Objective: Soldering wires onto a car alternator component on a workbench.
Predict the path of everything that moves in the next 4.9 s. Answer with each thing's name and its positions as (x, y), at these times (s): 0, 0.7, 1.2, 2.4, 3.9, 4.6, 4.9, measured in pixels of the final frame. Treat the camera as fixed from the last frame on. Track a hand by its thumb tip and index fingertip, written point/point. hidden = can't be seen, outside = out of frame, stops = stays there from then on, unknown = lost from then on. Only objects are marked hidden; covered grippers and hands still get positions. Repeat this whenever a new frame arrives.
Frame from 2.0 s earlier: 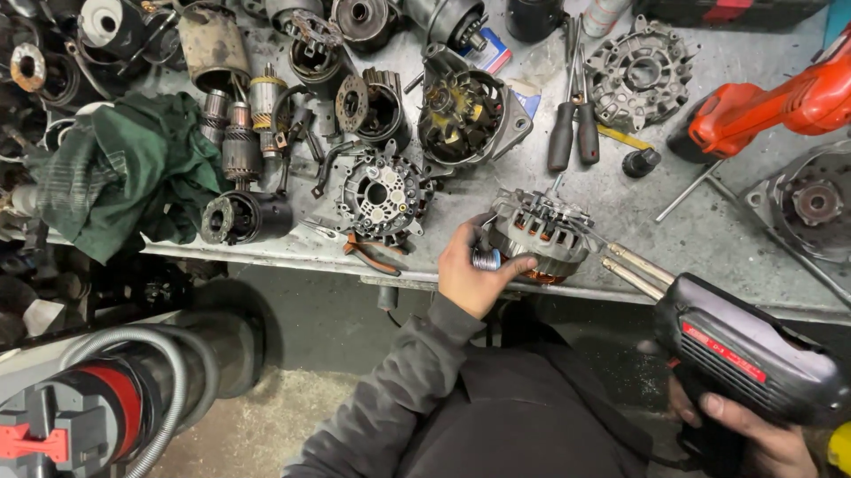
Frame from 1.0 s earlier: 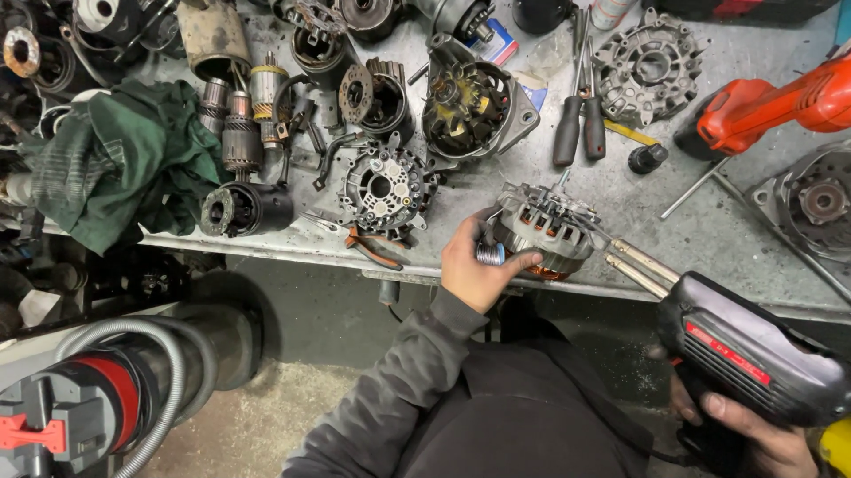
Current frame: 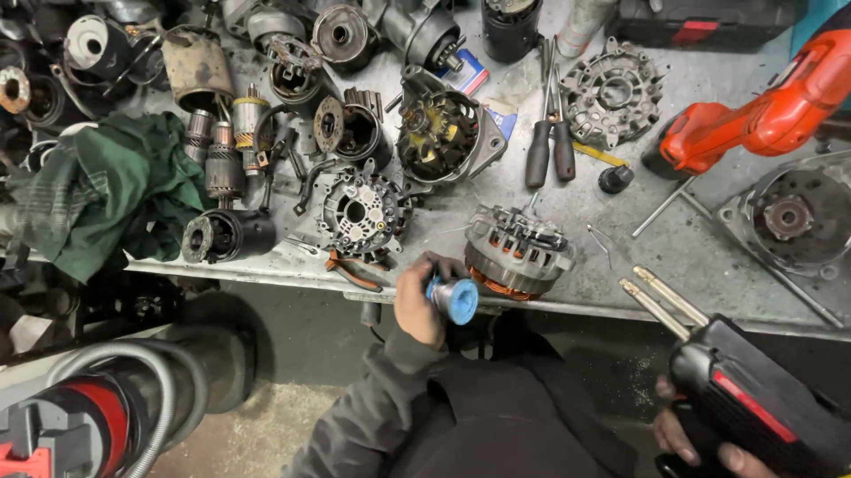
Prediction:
black soldering gun: (751, 396) (786, 358) (743, 367) (602, 293) (641, 332) (634, 331) (644, 296)
blue spool of solder wire: (453, 299) (460, 282) (434, 288) (444, 285) (454, 360) (462, 360) (479, 322)
alternator housing with copper stator and rectifier: (516, 251) (516, 251) (516, 251) (497, 246) (516, 280) (516, 274) (530, 240)
left hand: (432, 265)/(446, 273) (454, 303)/(458, 244) (402, 268)/(455, 253) (443, 277)/(456, 257) (462, 361)/(474, 340) (466, 360)/(478, 340) (480, 323)/(490, 302)
right hand: (719, 447)/(681, 358) (773, 422)/(696, 362) (714, 428)/(662, 359) (552, 326)/(579, 291) (582, 354)/(613, 323) (578, 357)/(604, 327) (585, 330)/(613, 295)

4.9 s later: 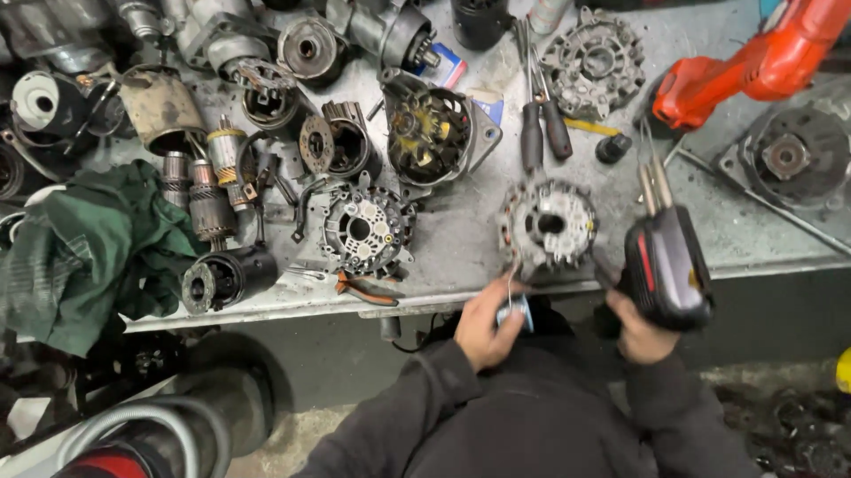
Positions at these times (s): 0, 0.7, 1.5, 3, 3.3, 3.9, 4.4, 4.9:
black soldering gun: (668, 263) (696, 387) (671, 380) (671, 378) (670, 380) stops
blue spool of solder wire: (515, 315) (481, 325) (490, 307) (490, 306) (488, 307) (491, 307) stops
left hand: (516, 316)/(522, 293) (485, 311)/(489, 282) (500, 298)/(496, 271) (498, 297)/(497, 270) (500, 298)/(497, 270) (504, 300)/(500, 270) stops
right hand: (613, 304)/(636, 266) (661, 415)/(669, 363) (640, 424)/(655, 368) (635, 425)/(651, 362) (634, 425)/(651, 360) (636, 427)/(650, 364) (638, 429)/(652, 367) (641, 429)/(658, 370)

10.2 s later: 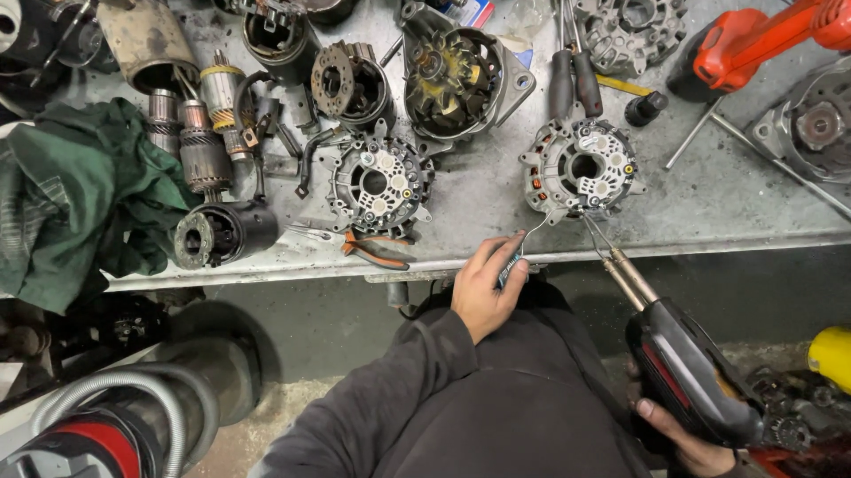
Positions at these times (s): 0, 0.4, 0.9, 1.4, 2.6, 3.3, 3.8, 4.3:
black soldering gun: (686, 364) (686, 364) (685, 364) (686, 365) (712, 378) (712, 379) (685, 363) (687, 361)
blue spool of solder wire: (511, 271) (511, 272) (514, 272) (510, 271) (497, 272) (490, 214) (478, 263) (497, 267)
left hand: (525, 264)/(521, 235) (527, 266)/(524, 237) (530, 267)/(527, 236) (527, 266)/(524, 237) (528, 274)/(511, 241) (531, 217)/(500, 192) (487, 247)/(486, 237) (518, 258)/(513, 242)
right hand: (640, 407)/(662, 348) (641, 409)/(658, 349) (639, 409)/(661, 350) (640, 409)/(661, 351) (658, 420)/(666, 360) (657, 415)/(660, 359) (647, 403)/(667, 350) (641, 402)/(671, 349)

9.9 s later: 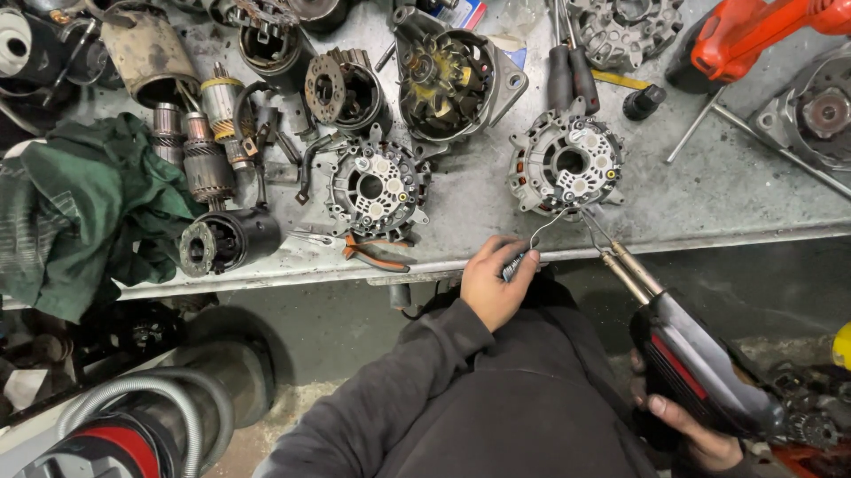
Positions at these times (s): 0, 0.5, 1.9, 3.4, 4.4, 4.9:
black soldering gun: (695, 357) (696, 357) (700, 359) (699, 358) (719, 361) (748, 348)
blue spool of solder wire: (515, 264) (515, 264) (516, 264) (518, 264) (505, 224) (503, 178)
alternator housing with copper stator and rectifier: (566, 163) (566, 163) (566, 163) (566, 163) (572, 163) (584, 169)
left hand: (535, 256)/(530, 244) (535, 255)/(532, 242) (537, 256)/(532, 244) (539, 255)/(534, 245) (545, 223)/(513, 206) (534, 192)/(514, 169)
right hand: (654, 402)/(661, 338) (656, 401)/(664, 335) (659, 404)/(663, 339) (658, 404)/(664, 337) (675, 405)/(673, 355) (703, 396)/(688, 325)

